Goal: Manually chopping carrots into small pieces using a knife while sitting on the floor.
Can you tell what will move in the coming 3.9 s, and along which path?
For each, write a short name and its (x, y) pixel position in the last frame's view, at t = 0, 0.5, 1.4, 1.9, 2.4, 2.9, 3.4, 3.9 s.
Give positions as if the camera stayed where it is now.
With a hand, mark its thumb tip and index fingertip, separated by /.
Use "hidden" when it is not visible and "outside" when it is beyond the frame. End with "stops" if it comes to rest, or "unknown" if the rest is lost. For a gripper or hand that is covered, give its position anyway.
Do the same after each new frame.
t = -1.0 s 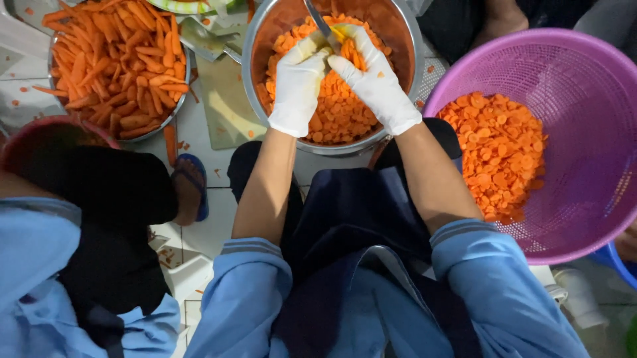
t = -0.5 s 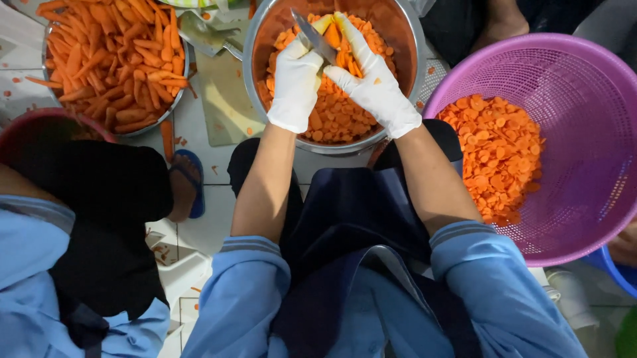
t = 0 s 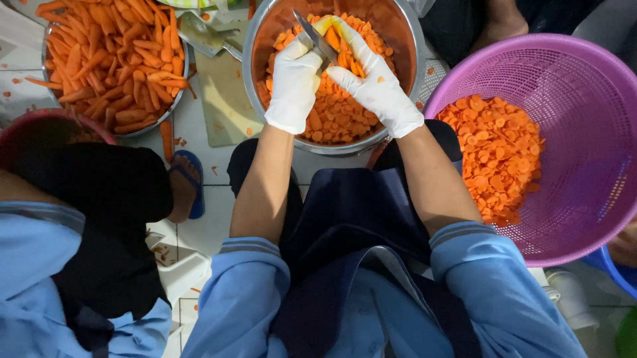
steel kitchen knife: (329, 54) (327, 57) (333, 46) (326, 52) (330, 53) (332, 50) (352, 63) (372, 67)
handful of carrots: (339, 49) (338, 49) (344, 47) (343, 52) (346, 55) (348, 55) (348, 41) (329, 41)
left hand: (319, 53)/(325, 29) (320, 54)/(324, 28) (327, 59)/(326, 36) (324, 62)/(328, 47) (326, 66)/(332, 55) (328, 67)/(338, 56) (341, 60)/(341, 36) (321, 47)/(325, 26)
right hand: (329, 76)/(338, 27) (327, 79)/(337, 29) (330, 69)/(348, 19) (327, 74)/(341, 31) (330, 75)/(342, 33) (330, 68)/(338, 45) (347, 44)/(344, 28) (366, 34)/(350, 26)

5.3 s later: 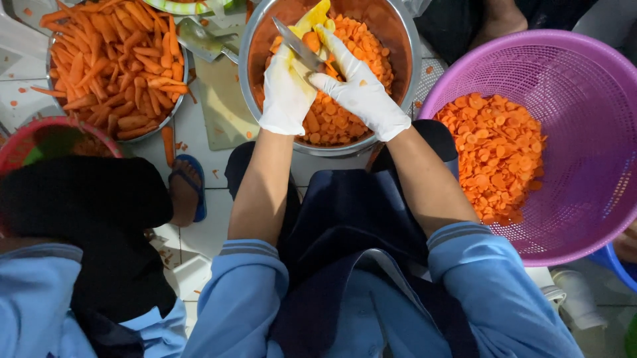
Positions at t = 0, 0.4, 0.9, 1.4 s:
handful of carrots: (313, 42) (313, 42) (317, 45) (327, 43)
left hand: (281, 36)/(303, 25) (316, 69)/(305, 33) (297, 50)/(313, 33) (277, 38)/(319, 32)

